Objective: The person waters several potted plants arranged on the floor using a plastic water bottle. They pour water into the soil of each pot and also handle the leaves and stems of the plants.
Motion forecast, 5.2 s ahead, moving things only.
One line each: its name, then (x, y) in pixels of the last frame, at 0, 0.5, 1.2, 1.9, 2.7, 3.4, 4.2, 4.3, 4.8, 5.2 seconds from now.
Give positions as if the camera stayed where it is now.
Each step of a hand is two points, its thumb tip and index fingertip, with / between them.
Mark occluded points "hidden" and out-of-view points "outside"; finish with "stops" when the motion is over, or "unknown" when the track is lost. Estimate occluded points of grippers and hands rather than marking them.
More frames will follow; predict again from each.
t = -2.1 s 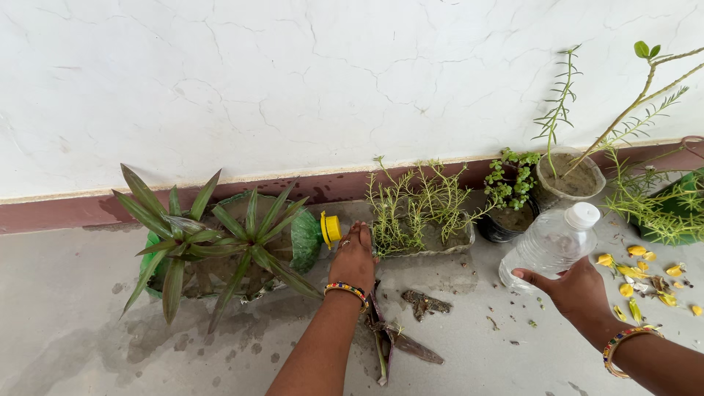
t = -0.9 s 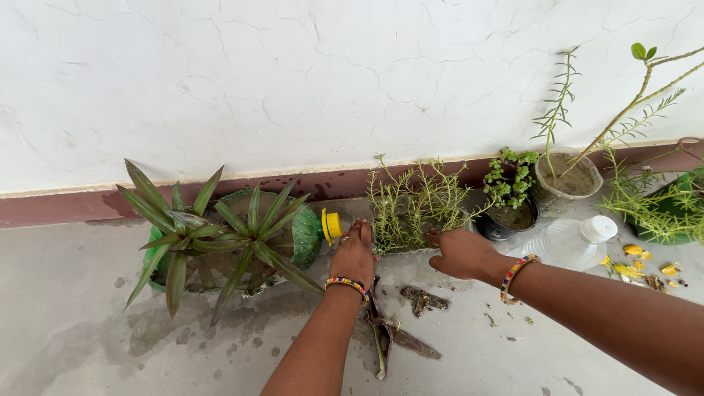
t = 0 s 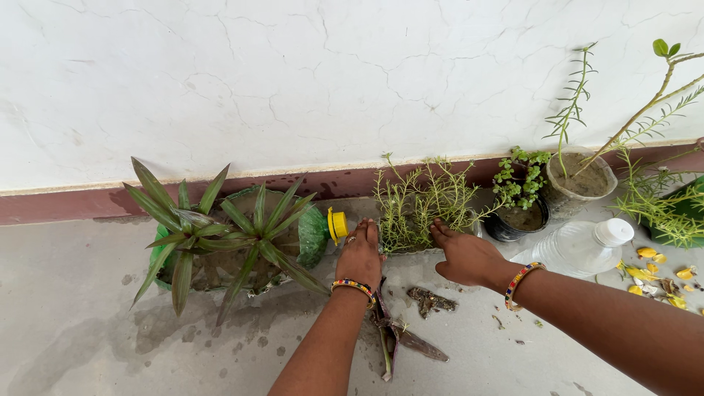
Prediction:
right hand: (445, 268)/(434, 224) (444, 264)/(435, 227) (445, 252)/(431, 225) (449, 264)/(429, 235) (448, 255)/(431, 225) (439, 230)/(433, 213) (431, 249)/(411, 223) (435, 252)/(410, 227) (435, 257)/(411, 218) (427, 258)/(413, 215)

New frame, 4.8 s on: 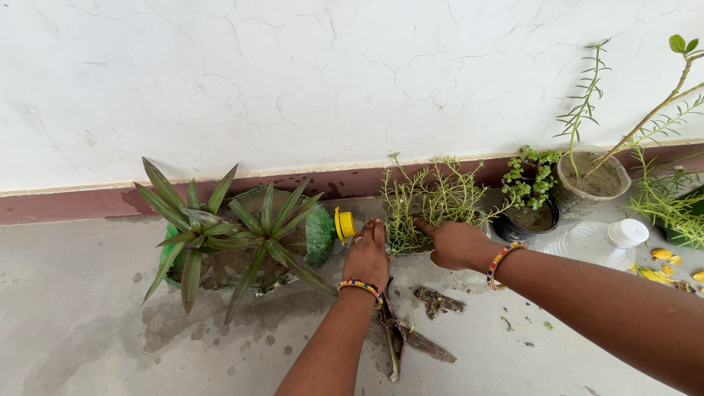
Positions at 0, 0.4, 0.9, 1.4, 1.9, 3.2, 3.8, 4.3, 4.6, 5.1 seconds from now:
right hand: (441, 256)/(417, 217) (434, 258)/(420, 214) (425, 256)/(426, 213) (426, 260)/(420, 222) (448, 265)/(426, 246) (447, 261)/(423, 253) (457, 252)/(443, 251) (456, 259)/(437, 249) (459, 247)/(442, 241) (460, 259)/(453, 247)

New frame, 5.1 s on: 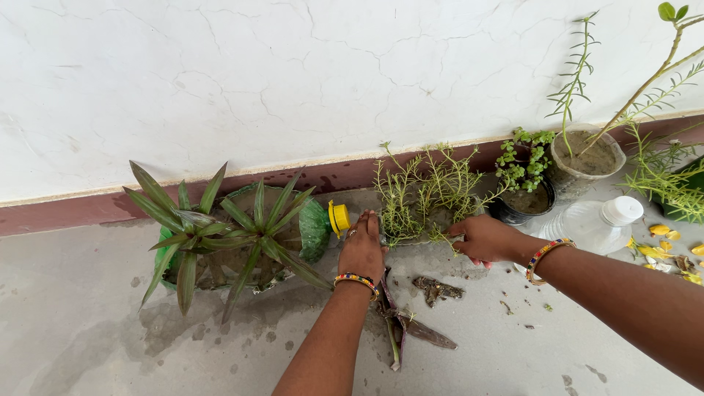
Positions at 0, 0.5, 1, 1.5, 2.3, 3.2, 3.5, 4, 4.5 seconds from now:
clear cut-bottle planter with thin green stems: (429, 210) (429, 210) (429, 210) (429, 210) (431, 215) (429, 206) (431, 204) (431, 195) (426, 193)
left hand: (382, 250)/(370, 213) (383, 249)/(370, 213) (381, 249)/(371, 212) (382, 249)/(370, 212) (386, 252)/(371, 210) (389, 249)/(376, 210) (394, 246)/(381, 208) (383, 224)/(379, 190) (375, 205)/(375, 179)
right hand: (456, 247)/(448, 235) (467, 244)/(446, 236) (460, 250)/(438, 229) (466, 245)/(443, 221) (468, 243)/(478, 231) (472, 226)/(477, 212) (475, 226)/(480, 212) (472, 235)/(486, 212) (483, 279)/(482, 265)

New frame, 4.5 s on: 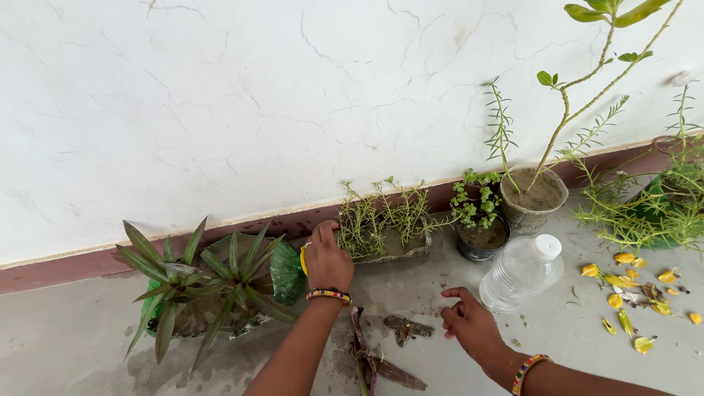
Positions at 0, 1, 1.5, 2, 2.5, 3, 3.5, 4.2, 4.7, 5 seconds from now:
clear plastic water bottle with white cap: (520, 273) (535, 267) (549, 262) stops
clear cut-bottle planter with thin green stems: (384, 233) (379, 236) (379, 236) (382, 235) (384, 234) (393, 238) (391, 248) (405, 273) (381, 267) (394, 273)
left hand: (337, 248)/(333, 224) (466, 243)/(464, 244) (380, 256)/(373, 274) (336, 245)/(335, 235) (338, 242)/(339, 245) (346, 235)/(347, 238) (372, 273)/(362, 274) (448, 302)/(424, 304) (398, 281)/(406, 294) (352, 250)/(349, 241)
right hand: (443, 312)/(445, 299) (500, 284)/(539, 281) (468, 321)/(485, 322) (403, 265)/(406, 263) (400, 263)/(404, 262) (401, 265)/(404, 269) (415, 260)/(421, 257) (408, 249)/(409, 251) (433, 266)/(445, 262) (458, 281)/(451, 298)

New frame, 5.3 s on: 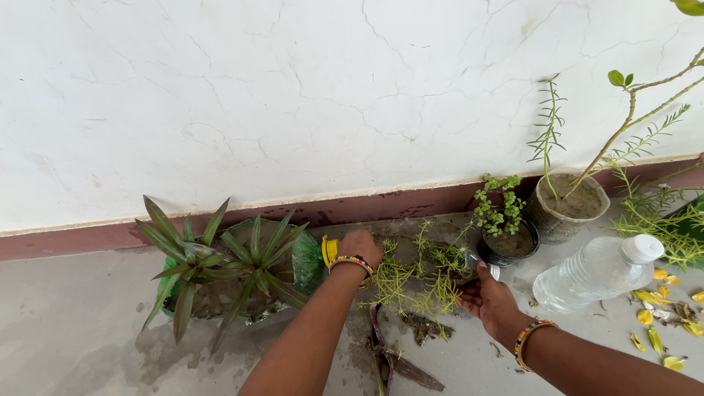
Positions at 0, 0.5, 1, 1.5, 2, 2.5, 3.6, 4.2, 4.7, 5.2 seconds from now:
clear cut-bottle planter with thin green stems: (421, 265) (408, 239) (401, 234) stops
left hand: (378, 243)/(367, 251) (369, 226)/(358, 241) (360, 223)/(353, 219) (432, 294)/(428, 304) (426, 264)/(430, 268) (427, 244)/(428, 254) (426, 253)/(429, 257) (426, 256)/(429, 260) (435, 281)/(437, 289) (426, 291)/(435, 304)
right hand: (481, 264)/(464, 281) (449, 229)/(447, 243) (457, 246)/(446, 258) (459, 254)/(456, 267) (442, 271)/(442, 260) (445, 262)/(444, 256) (440, 259)/(442, 252) (455, 259)/(457, 254) (455, 283)/(457, 272) (437, 275)/(440, 280)

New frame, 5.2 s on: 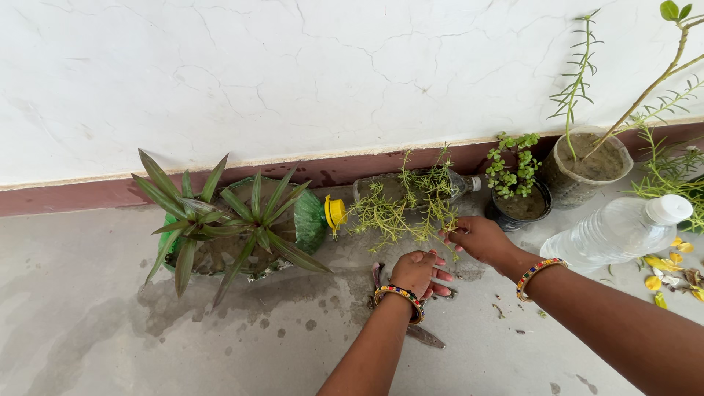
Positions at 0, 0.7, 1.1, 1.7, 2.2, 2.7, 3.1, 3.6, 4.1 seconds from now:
left hand: (433, 251)/(443, 264) (411, 231)/(418, 245) (413, 226)/(421, 243) (411, 228)/(424, 230) (410, 229)/(422, 231) (440, 238)/(445, 252) (369, 223)/(368, 224) (409, 234)/(398, 243) (394, 231)/(404, 241)
right hand: (446, 235)/(448, 240) (435, 264)/(434, 272) (427, 245)/(427, 246) (428, 245)/(427, 248) (428, 248)/(428, 252) (469, 191)/(469, 200) (418, 199)/(425, 205) (418, 232)/(418, 227) (417, 236)/(417, 232)

